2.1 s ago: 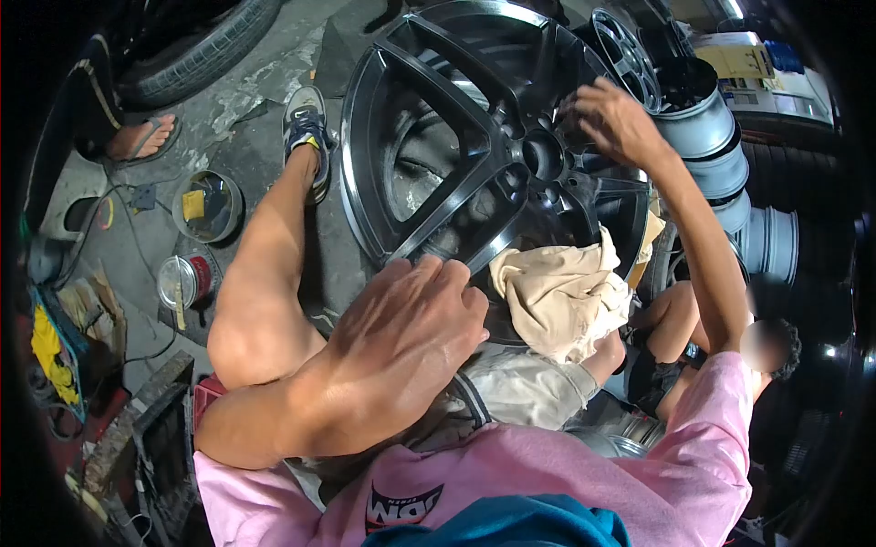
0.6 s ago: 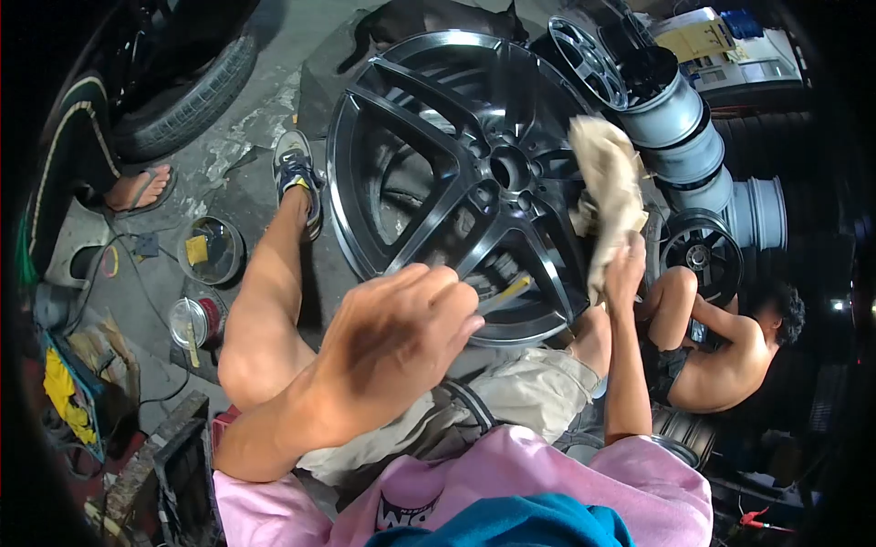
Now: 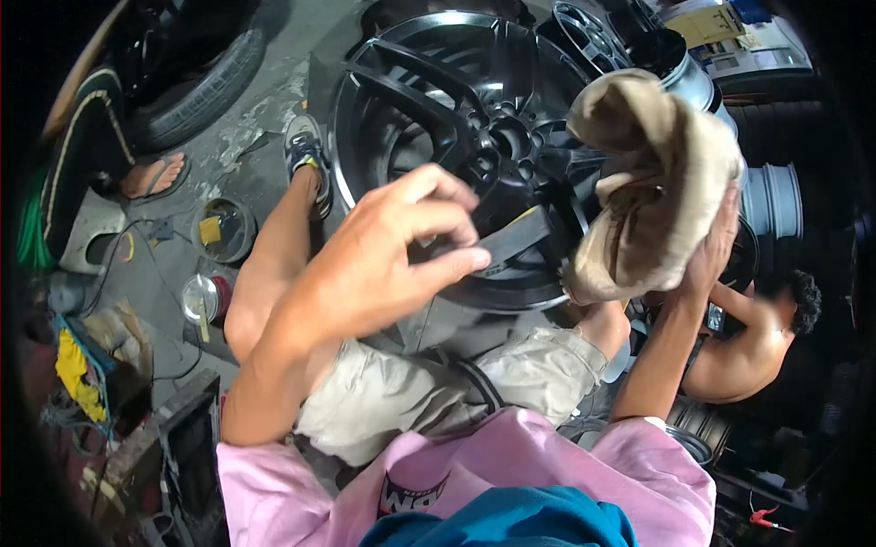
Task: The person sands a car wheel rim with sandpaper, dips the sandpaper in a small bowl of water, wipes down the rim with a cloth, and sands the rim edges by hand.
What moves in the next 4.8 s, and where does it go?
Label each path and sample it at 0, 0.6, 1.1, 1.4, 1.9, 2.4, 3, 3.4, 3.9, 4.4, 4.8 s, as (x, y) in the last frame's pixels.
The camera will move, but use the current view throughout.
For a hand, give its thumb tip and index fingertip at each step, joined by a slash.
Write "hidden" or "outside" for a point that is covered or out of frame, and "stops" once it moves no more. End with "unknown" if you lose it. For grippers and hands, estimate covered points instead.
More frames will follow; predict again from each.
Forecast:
beige cloth: (650, 185) (319, 471) (212, 464) (264, 480) stops
beige cloth: hidden hidden (260, 421) (267, 376) (299, 464) (561, 474) (558, 302) (528, 292) (610, 242) (609, 205) (617, 172)
dark gray sandpaper strip: (512, 238) (267, 457) (208, 508) (214, 492) (232, 454) (494, 509) (392, 189) (560, 111) (483, 205) (492, 205) (483, 203)
left hand: (478, 264)/(457, 247) (213, 475)/(188, 388) (213, 517)/(209, 525) (269, 385)/(268, 387) (239, 481)/(233, 494) (504, 541)/(455, 531) (372, 238)/(366, 247) (547, 130)/(527, 138) (473, 216)/(457, 215) (481, 217)/(462, 216) (468, 216)/(449, 212)
right hand: (712, 175)/(681, 149) (511, 389)/(478, 317) (442, 364)/(416, 347) (443, 361)/(424, 350) (432, 413)/(414, 401) (475, 483)/(389, 473) (543, 325)/(557, 290) (468, 324)/(474, 284) (607, 268)/(612, 240) (607, 219)/(617, 203) (622, 148)/(624, 140)

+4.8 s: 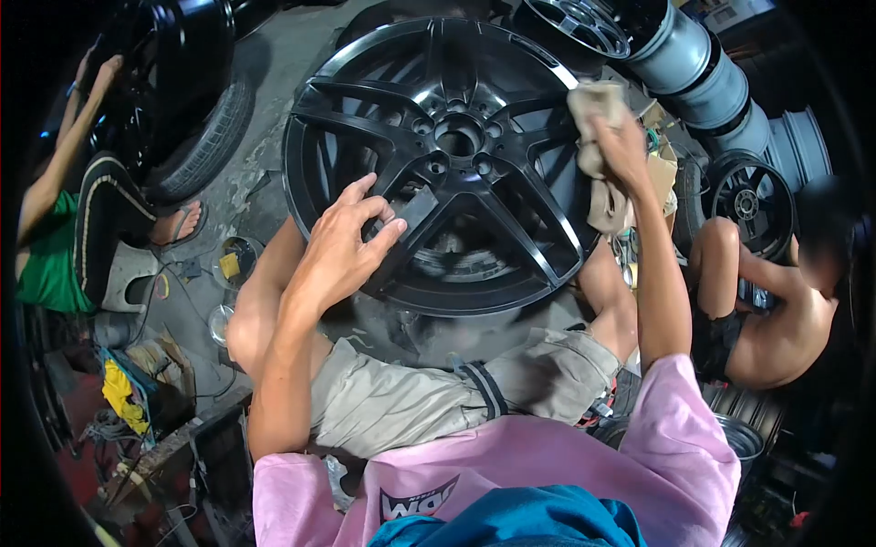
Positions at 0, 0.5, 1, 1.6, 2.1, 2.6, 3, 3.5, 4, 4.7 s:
beige cloth: (600, 144) (523, 128) (531, 96) (575, 70) (525, 43) (586, 85) (497, 59) (452, 27) (391, 57) (513, 25)
dark gray sandpaper strip: (415, 209) (408, 224) (385, 242) (340, 259) (321, 260) (307, 263) (302, 256) (327, 246) (337, 246) (334, 249)
left hand: (397, 225)/(385, 225) (386, 236)/(372, 232) (365, 257)/(353, 253) (323, 280)/(315, 270) (306, 282)/(298, 274) (294, 286)/(283, 277) (292, 277)/(281, 270) (315, 268)/(300, 264) (322, 272)/(310, 259) (319, 271)/(306, 268)
right hand: (591, 115)/(596, 106) (510, 145)/(503, 112) (489, 95)/(503, 73) (579, 82)/(555, 66) (521, 46)/(528, 35) (565, 73)/(564, 56) (490, 88)/(491, 71) (439, 38)/(451, 29) (394, 46)/(403, 42) outside

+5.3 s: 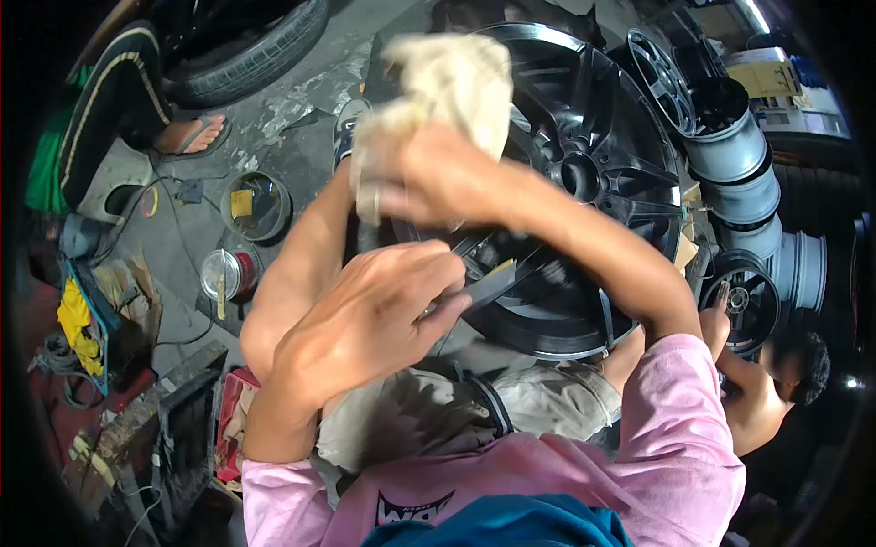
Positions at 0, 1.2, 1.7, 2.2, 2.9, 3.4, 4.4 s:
beige cloth: (445, 103) (561, 192) (572, 166) (563, 117) (517, 247) (540, 234) (612, 305)
dark gray sandpaper strip: (489, 284) (483, 290) (435, 219) (368, 125) (382, 160) (412, 173) (444, 198)
left hand: (456, 303)/(439, 293) (459, 305)/(440, 292) (441, 271)/(422, 264) (350, 161)/(346, 181) (365, 193)/(355, 208) (390, 208)/(374, 220) (418, 229)/(393, 232)
right hand: (381, 204)/(364, 181) (550, 193)/(570, 184) (528, 164)/(538, 160) (452, 111)/(435, 82) (455, 324)/(451, 273) (461, 288)/(497, 248) (615, 349)/(621, 320)

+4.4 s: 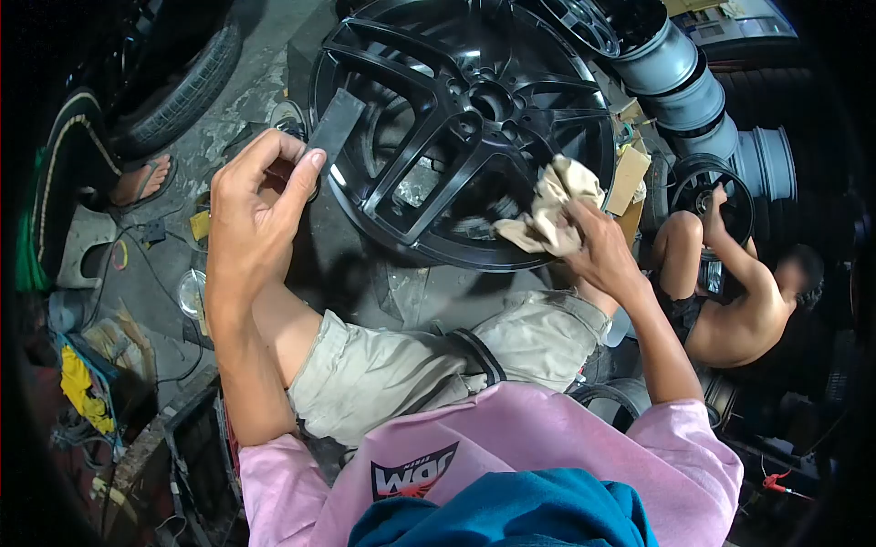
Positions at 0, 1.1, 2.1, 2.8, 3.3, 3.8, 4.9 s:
beige cloth: (554, 205) (457, 251) (543, 184) (589, 117) (619, 165) (592, 121) (637, 88)
dark gray sandpaper strip: (335, 126) (394, 115) hidden (519, 306) (510, 300) hidden (509, 273)
left hand: (320, 155)/(302, 166) (379, 141)/(365, 152) (494, 302)/(497, 290) (506, 312)/(506, 296) (490, 308)/(492, 286) (494, 294)/(489, 277) (488, 288)/(477, 275)
right hand: (574, 248)/(568, 217) (428, 279)/(444, 241) (537, 216)/(551, 206) (578, 134)/(582, 129) (649, 178)/(640, 172) (580, 101)/(582, 96) (663, 74)/(666, 66)

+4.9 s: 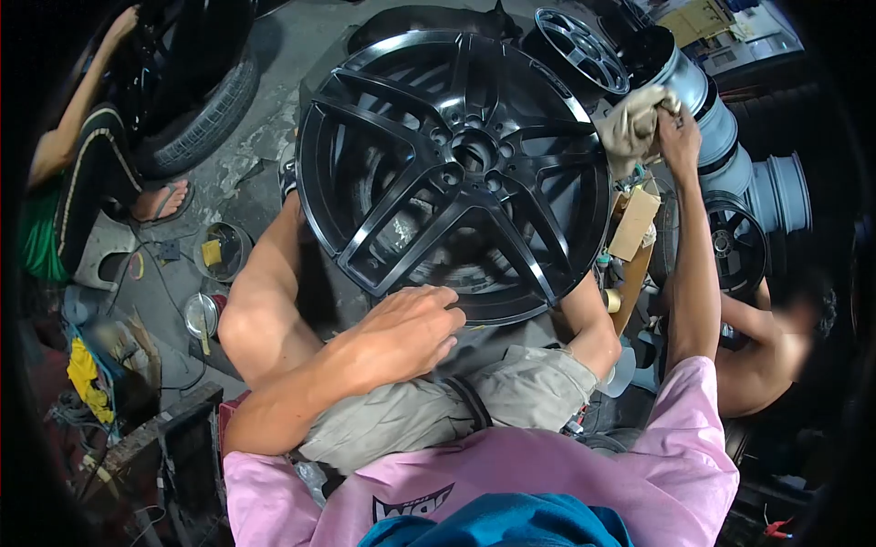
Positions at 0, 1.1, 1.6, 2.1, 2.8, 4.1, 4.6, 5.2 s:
beige cloth: (634, 126) (526, 105) (498, 48) (466, 33) (386, 72) (575, 97) (443, 151) (525, 172)
dark gray sandpaper strip: (475, 330) (397, 322) hidden hidden (394, 310) hidden hidden (415, 324)
left hand: (452, 344)/(443, 330) (366, 348)/(370, 333) (345, 342)/(352, 327) (350, 349)/(356, 334) (366, 349)/(377, 319) (392, 354)/(407, 332) (393, 348)/(400, 336) (396, 334)/(397, 321)
right hand: (659, 108)/(664, 99) (539, 93)/(530, 94) (490, 65)/(516, 33) (458, 38)/(476, 30) (362, 71)/(381, 67) (554, 128)/(555, 101) (465, 211)/(472, 194) (566, 97)/(554, 116)

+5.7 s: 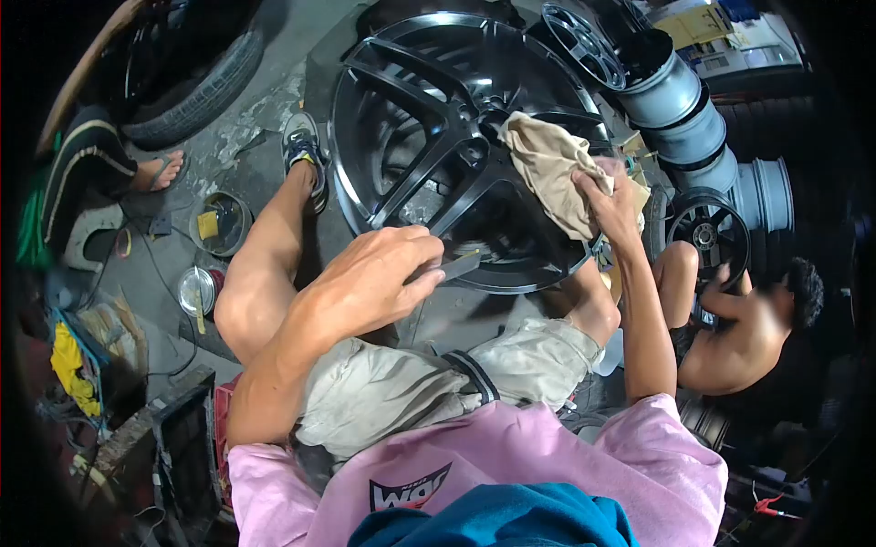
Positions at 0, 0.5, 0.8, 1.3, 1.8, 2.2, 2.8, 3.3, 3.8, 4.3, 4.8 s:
beige cloth: (558, 170) (565, 221) (549, 259) (571, 295) (593, 385) (620, 457) (628, 231) (589, 178) (566, 194) (576, 163) (543, 149)
dark gray sandpaper strip: (458, 265) (535, 245) (540, 195) (595, 246) (662, 383) (726, 355) hidden hidden hidden hidden hidden
left hand: (438, 276)/(424, 266) (511, 260)/(497, 255) (528, 203)/(521, 213) (579, 253)/(564, 258) (639, 407)/(612, 408) (709, 383)/(691, 356) (587, 341)/(574, 322) (545, 308)/(545, 301) (539, 316)/(541, 310) (527, 337)/(528, 330) (528, 342)/(528, 332)
right hand: (578, 175)/(586, 166) (577, 242)/(563, 226) (553, 283)/(546, 267) (600, 283)/(603, 257) (539, 404)/(533, 382) (668, 457)/(660, 412) (636, 205)/(648, 161) (525, 144)/(524, 136) (531, 168)/(520, 149) (552, 100)/(546, 89) (511, 79)/(504, 80)

